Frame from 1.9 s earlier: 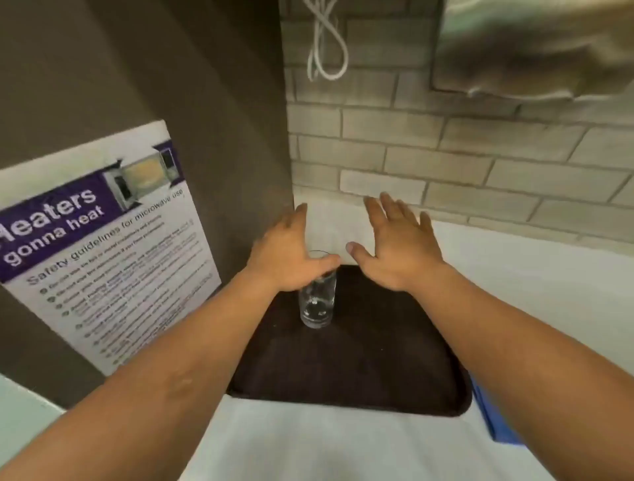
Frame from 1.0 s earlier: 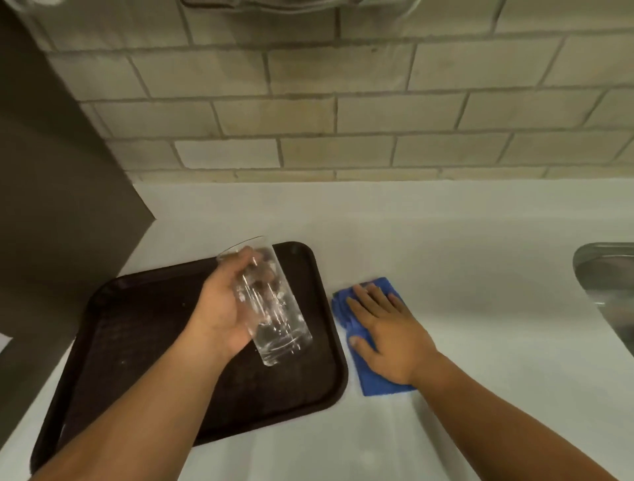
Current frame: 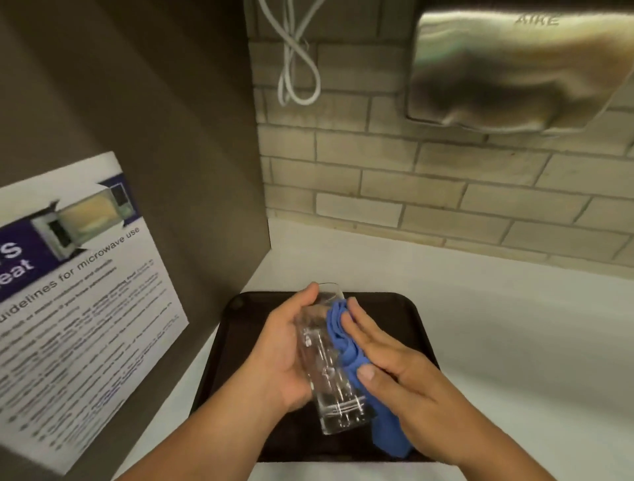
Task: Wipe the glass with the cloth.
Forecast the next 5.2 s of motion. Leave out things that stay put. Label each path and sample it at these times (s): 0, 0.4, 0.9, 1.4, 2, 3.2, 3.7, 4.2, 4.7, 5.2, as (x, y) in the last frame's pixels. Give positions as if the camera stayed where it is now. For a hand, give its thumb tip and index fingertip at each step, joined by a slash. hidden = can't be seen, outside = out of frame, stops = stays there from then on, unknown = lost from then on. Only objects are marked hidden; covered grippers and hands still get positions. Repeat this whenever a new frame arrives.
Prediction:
clear drinking glass: (331, 361) (333, 366) (340, 344) (335, 340) (329, 331) (336, 327) (337, 310) (347, 311) (326, 309) (321, 297)
blue cloth: (363, 377) (366, 364) (376, 352) (366, 340) (366, 355) (361, 323) (361, 305) (371, 297) (354, 334) (353, 304)
left hand: (326, 288)/(354, 313) (345, 303)/(360, 311) (341, 280)/(358, 300) (341, 278)/(360, 302) (324, 264)/(354, 292) (333, 260)/(360, 280) (319, 243)/(356, 276) (334, 251)/(366, 275) (319, 249)/(345, 285) (304, 242)/(330, 273)
right hand: (355, 371)/(340, 316) (357, 317)/(326, 319) (362, 310)/(335, 319) (338, 306)/(324, 291) (343, 316)/(326, 313) (357, 285)/(336, 292) (355, 273)/(345, 282) (354, 261)/(348, 270) (341, 309)/(330, 301) (336, 274)/(325, 275)

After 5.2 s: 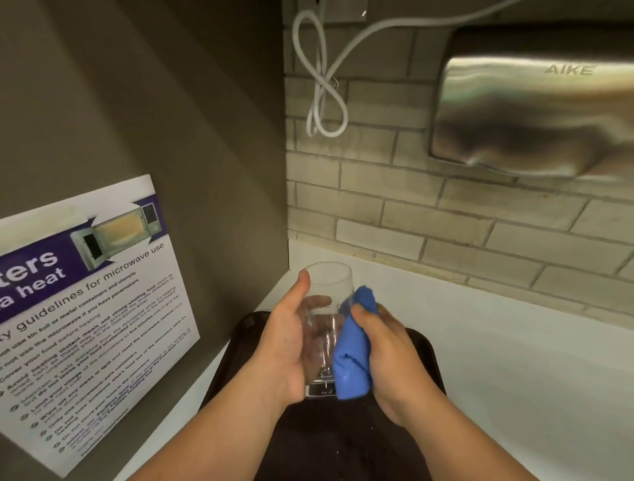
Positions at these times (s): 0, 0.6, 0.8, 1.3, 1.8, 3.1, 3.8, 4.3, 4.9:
clear drinking glass: (328, 330) (334, 335) (325, 330) (340, 344) (341, 341) (333, 325) (329, 330) (342, 340) (342, 325)
blue cloth: (354, 346) (358, 341) (338, 376) (351, 348) (359, 330) (348, 339) (341, 371) (346, 325) (357, 318)
left hand: (316, 271)/(341, 304) (329, 278)/(360, 302) (318, 275)/(349, 298) (335, 286)/(349, 314) (319, 282)/(356, 306) (313, 270)/(347, 301) (310, 264)/(344, 302) (339, 280)/(368, 308) (329, 269)/(366, 297)
right hand: (345, 307)/(335, 306) (356, 317)/(338, 324) (335, 344)/(328, 320) (354, 312)/(350, 308) (357, 309)/(349, 300) (351, 300)/(341, 311) (326, 346)/(330, 321) (344, 294)/(353, 295) (368, 275)/(353, 301)

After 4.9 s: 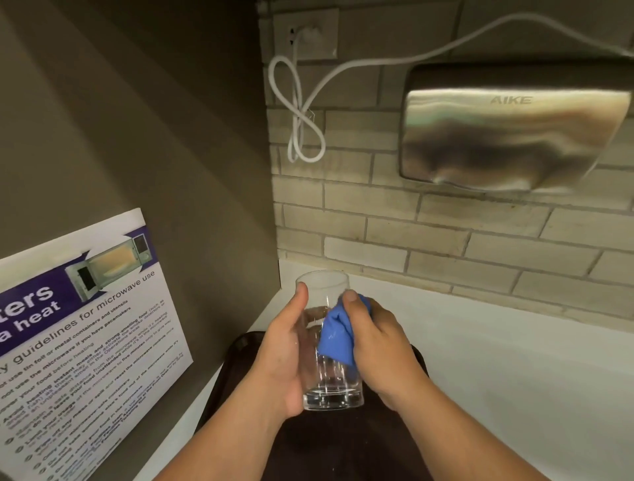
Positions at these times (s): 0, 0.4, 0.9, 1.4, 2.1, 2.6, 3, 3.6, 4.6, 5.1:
clear drinking glass: (328, 340) (326, 338) (327, 339) (313, 332) (326, 339) (325, 331) (320, 332) (318, 330) (304, 333) (305, 328)
blue cloth: (341, 332) (341, 334) (337, 324) (331, 366) (330, 327) (333, 326) (336, 325) (331, 324) (318, 361) (322, 354)
left hand: (312, 287)/(350, 312) (326, 290)/(350, 317) (318, 290)/(355, 314) (297, 280)/(332, 309) (314, 287)/(350, 311) (303, 285)/(347, 308) (297, 276)/(343, 303) (293, 274)/(333, 299) (277, 277)/(317, 300) (302, 281)/(329, 303)
right hand: (349, 290)/(337, 316) (353, 290)/(328, 316) (348, 282)/(336, 311) (317, 330)/(320, 328) (340, 285)/(330, 300) (335, 287)/(336, 302) (345, 279)/(329, 308) (323, 300)/(323, 299) (293, 348)/(312, 306) (294, 344)/(305, 310)

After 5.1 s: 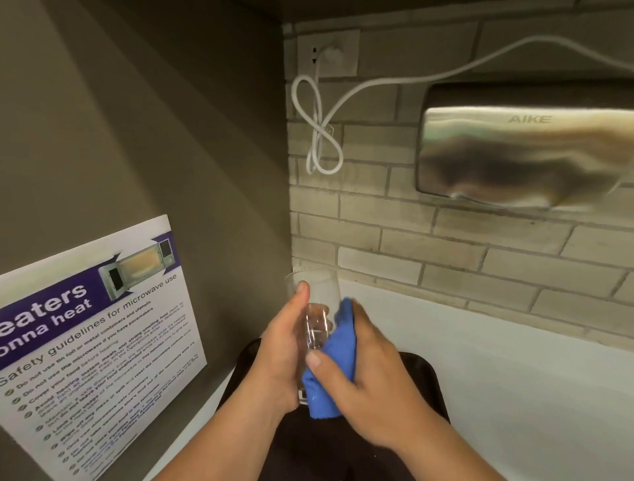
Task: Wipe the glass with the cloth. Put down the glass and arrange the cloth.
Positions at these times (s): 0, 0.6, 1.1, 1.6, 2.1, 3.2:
clear drinking glass: (318, 335) (331, 331) (291, 392) (302, 388) stops
blue cloth: (334, 362) (354, 382) (378, 379) (389, 370) (534, 428) (513, 460)
left hand: (316, 289)/(342, 311) (343, 315)/(327, 295) (312, 402)/(288, 371) (401, 328)/(403, 317) (508, 378)/(499, 372) outside/(506, 436)
right hand: (307, 351)/(318, 317) (358, 314)/(310, 344) (405, 339)/(337, 364) (399, 304)/(345, 358) (560, 443)/(575, 435) outside/(521, 432)

